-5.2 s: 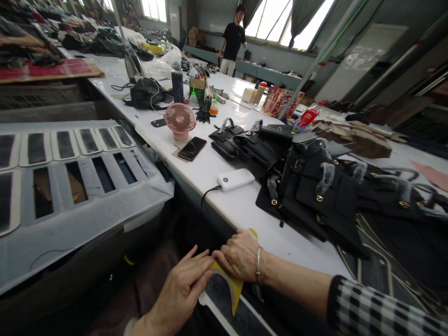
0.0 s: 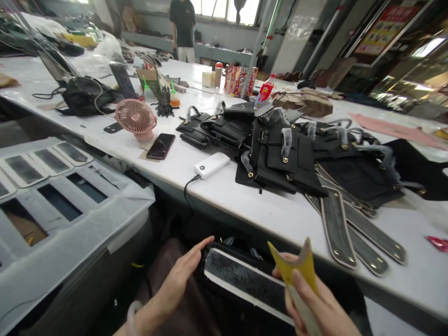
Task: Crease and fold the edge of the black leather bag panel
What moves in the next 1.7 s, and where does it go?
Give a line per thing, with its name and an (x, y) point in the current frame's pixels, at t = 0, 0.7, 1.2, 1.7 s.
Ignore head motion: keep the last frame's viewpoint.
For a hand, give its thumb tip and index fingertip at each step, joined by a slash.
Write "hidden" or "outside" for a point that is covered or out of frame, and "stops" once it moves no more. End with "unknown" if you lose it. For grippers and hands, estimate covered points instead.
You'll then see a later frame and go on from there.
left hand: (200, 249)/(211, 237) (205, 255)/(211, 239) (207, 253)/(216, 239) (210, 247)/(217, 239)

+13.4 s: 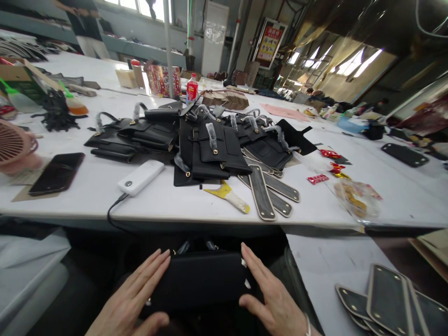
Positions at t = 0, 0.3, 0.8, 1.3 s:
left hand: (163, 308)/(169, 262) (149, 292)/(160, 260) (146, 283)/(152, 258) (144, 284)/(151, 256)
right hand: (242, 297)/(243, 251) (249, 274)/(246, 248) unknown

